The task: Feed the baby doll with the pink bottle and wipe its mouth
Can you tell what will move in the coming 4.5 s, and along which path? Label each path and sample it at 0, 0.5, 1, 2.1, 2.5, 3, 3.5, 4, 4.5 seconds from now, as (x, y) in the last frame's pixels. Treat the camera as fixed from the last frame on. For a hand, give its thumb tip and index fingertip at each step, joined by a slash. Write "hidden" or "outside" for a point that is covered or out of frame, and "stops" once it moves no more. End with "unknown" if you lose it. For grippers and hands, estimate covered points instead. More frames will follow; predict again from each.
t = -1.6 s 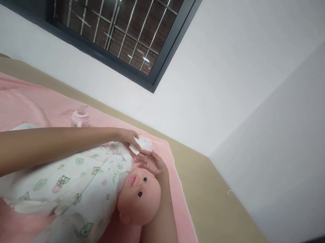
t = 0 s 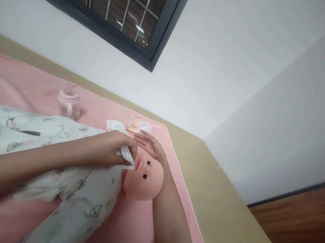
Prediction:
left hand: (128, 162)/(130, 166) (115, 158)/(130, 163) (117, 155)/(133, 161) (126, 157)/(140, 166) (120, 155)/(139, 163) (113, 158)/(134, 170) (110, 156)/(132, 167) (108, 155)/(134, 162) (113, 154)/(136, 159)

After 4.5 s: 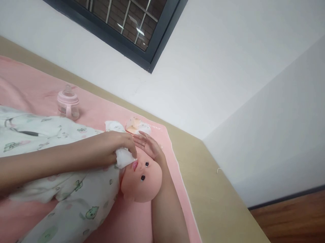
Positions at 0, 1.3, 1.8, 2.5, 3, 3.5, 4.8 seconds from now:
white tissue: (124, 158) (128, 160) (121, 161) (120, 160) (121, 159) (125, 158) (126, 166)
left hand: (111, 155)/(134, 160) (115, 154)/(137, 163) (112, 158)/(132, 169) (105, 157)/(129, 168) (102, 157)/(130, 164) (107, 154)/(133, 160) (120, 159)/(137, 170)

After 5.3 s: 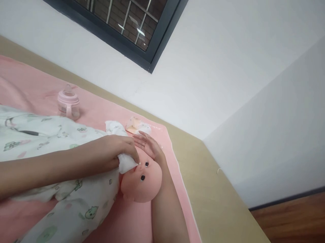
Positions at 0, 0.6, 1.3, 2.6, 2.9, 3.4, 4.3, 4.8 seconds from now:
white tissue: (126, 163) (119, 164) (121, 160) (126, 167) (125, 168) (126, 166) (121, 131) (142, 119)
left hand: (118, 158)/(137, 166) (111, 159)/(131, 174) (106, 156)/(130, 165) (120, 162)/(137, 170) (118, 164)/(137, 170) (116, 161)/(137, 168) (125, 132)/(132, 117) (99, 94)/(106, 84)
right hand: (145, 136)/(139, 132) (144, 135)/(139, 133) (145, 136)/(139, 133) (145, 135)/(139, 132) (145, 136)/(139, 132) (144, 135)/(139, 133) (144, 146)/(131, 137) (150, 124)/(147, 121)

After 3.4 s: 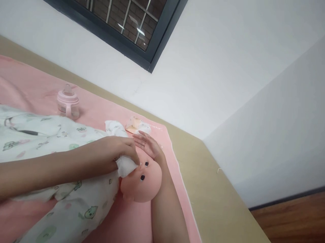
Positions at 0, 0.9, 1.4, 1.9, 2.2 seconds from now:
white tissue: (126, 165) (121, 131) (142, 118) (137, 122) (138, 124)
left hand: (116, 161)/(137, 167) (125, 132)/(132, 117) (99, 94)/(106, 83) (72, 64)/(82, 59) (70, 62)/(83, 57)
right hand: (144, 135)/(139, 132) (144, 145)/(131, 137) (150, 123)/(147, 121) (141, 126)/(140, 120) (148, 129)/(145, 124)

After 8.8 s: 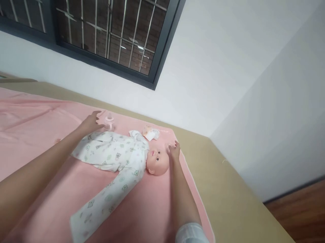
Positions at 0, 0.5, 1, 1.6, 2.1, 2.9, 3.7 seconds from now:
pink baby bottle: (109, 123) (110, 123) (111, 123) (144, 133) (141, 133) (172, 142) (171, 145)
clear bottle cap: (169, 148) (166, 145) (169, 146) (164, 122) (148, 128) (177, 136) (176, 140)
right hand: (170, 146)/(175, 142) (165, 149)/(170, 140) (166, 147)/(172, 141) (161, 127)/(169, 115) (138, 137)/(151, 118) (172, 139)/(182, 131) (182, 146)/(194, 146)

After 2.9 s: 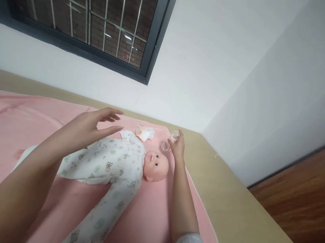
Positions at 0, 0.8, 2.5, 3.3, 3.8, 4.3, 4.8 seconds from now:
left hand: (123, 127)/(123, 116) (86, 160)/(102, 126) unknown
right hand: (170, 140)/(180, 130) (182, 148)/(193, 145) (134, 181)/(136, 173) (133, 191)/(136, 178) (182, 191)/(184, 184) (155, 143)/(154, 140) (146, 138)/(145, 137)

